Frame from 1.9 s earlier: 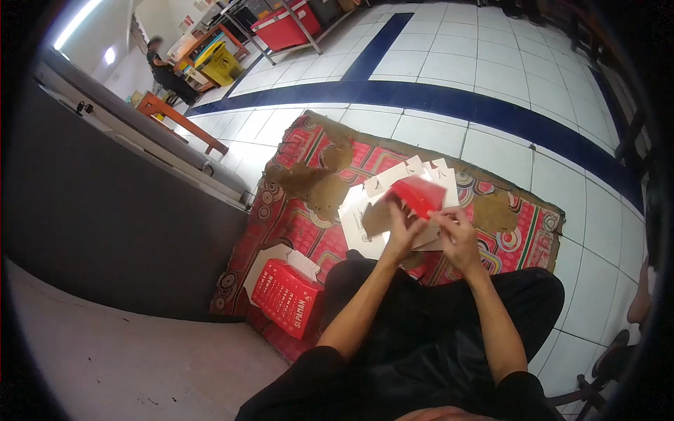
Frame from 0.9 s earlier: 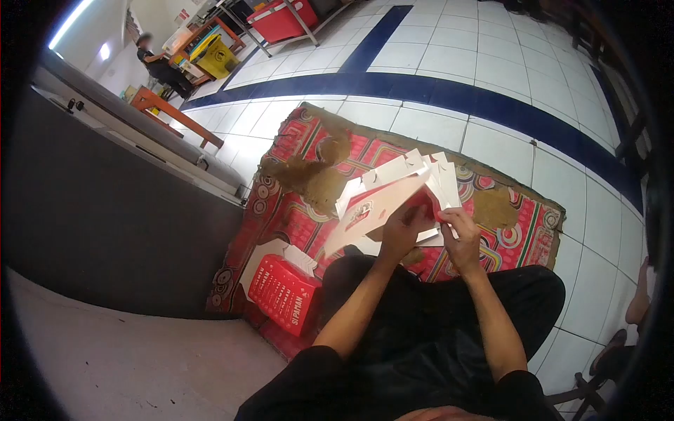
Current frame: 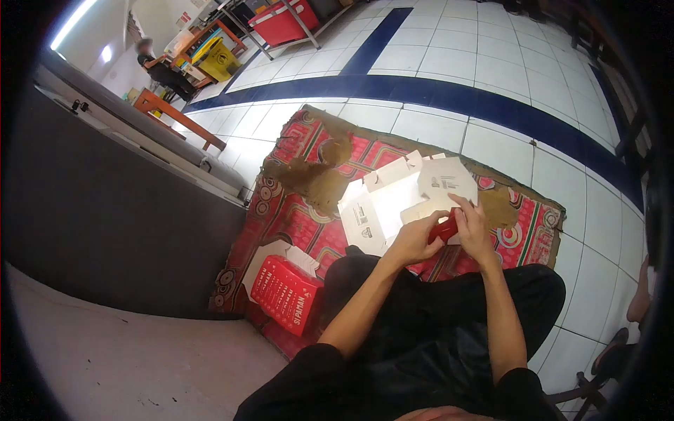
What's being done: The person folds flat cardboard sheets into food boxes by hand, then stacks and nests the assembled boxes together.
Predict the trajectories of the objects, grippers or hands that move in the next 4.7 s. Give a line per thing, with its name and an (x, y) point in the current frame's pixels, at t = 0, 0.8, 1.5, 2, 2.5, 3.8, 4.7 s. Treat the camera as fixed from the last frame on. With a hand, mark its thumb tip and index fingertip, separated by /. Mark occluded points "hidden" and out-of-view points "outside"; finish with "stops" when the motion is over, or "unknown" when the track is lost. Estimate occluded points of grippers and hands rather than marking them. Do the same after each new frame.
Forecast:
red and white cardboard food box: (442, 205) (441, 209) (413, 212) (427, 206) stops
stack of nested red food boxes: (284, 290) (284, 290) (284, 290) (284, 290) (284, 291) (283, 285) (302, 236)
left hand: (442, 233)/(443, 214) (431, 213)/(425, 212) (405, 211)/(391, 188) (276, 314)/(271, 321) (292, 326)/(298, 313) (313, 294)/(316, 282) (333, 273)/(331, 261)
right hand: (460, 209)/(453, 201) (448, 218)/(448, 207) (433, 238)/(432, 216) (446, 245)/(447, 213) (438, 250)/(445, 218) (438, 259)/(441, 228) (371, 311)/(375, 254)

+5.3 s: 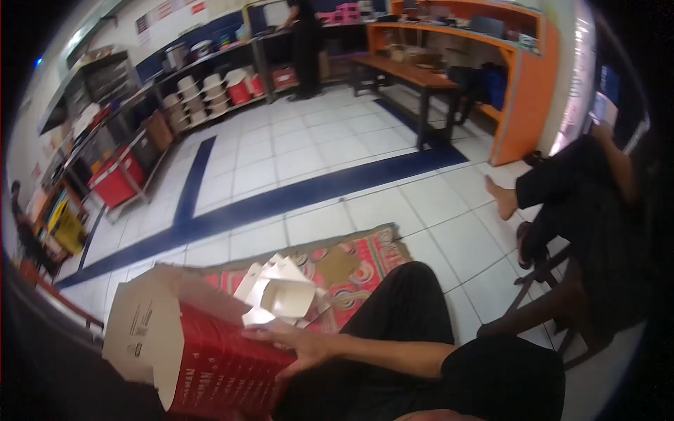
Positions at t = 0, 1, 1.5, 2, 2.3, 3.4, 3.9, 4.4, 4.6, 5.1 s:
red and white cardboard food box: (288, 298) (288, 298) (288, 298) (285, 293) (312, 272) (284, 235) (284, 236) (286, 247) (290, 251) hidden
stack of nested red food boxes: (205, 353) (212, 351) (210, 361) (187, 365) (196, 292) (278, 273) (277, 271) (278, 274) (280, 277) (290, 269)
left hand: (245, 387)/(236, 381) (251, 383)/(240, 378) (253, 399)/(239, 392) (233, 390)/(199, 395) (236, 327)/(187, 335) (300, 290)/(258, 284) (300, 293)/(260, 284) (305, 293)/(263, 286) (303, 294)/(266, 284) (304, 292)/(269, 282)
right hand: (281, 381)/(245, 332) (286, 376)/(256, 330) (283, 375)/(254, 335) (287, 320)/(279, 311) (315, 298)/(317, 287) (287, 242)/(282, 237) (277, 249)/(274, 236) (281, 257)/(282, 246) (285, 263)/(287, 254) (318, 226)/(319, 216)

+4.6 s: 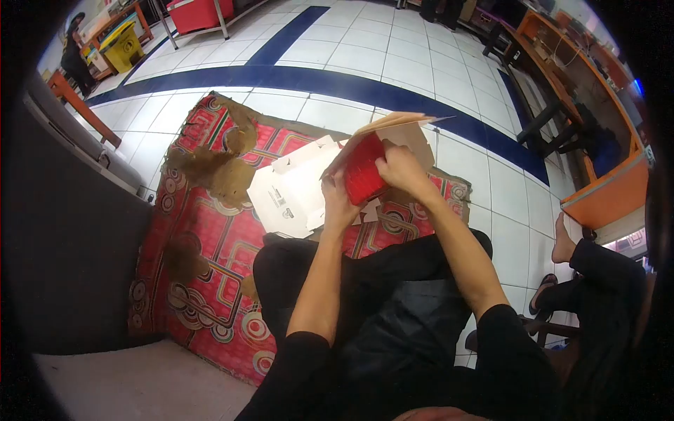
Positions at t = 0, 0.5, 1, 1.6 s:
right hand: (380, 154)/(384, 146) (422, 140)/(427, 132) (426, 145)/(426, 136) (417, 152)/(416, 153)

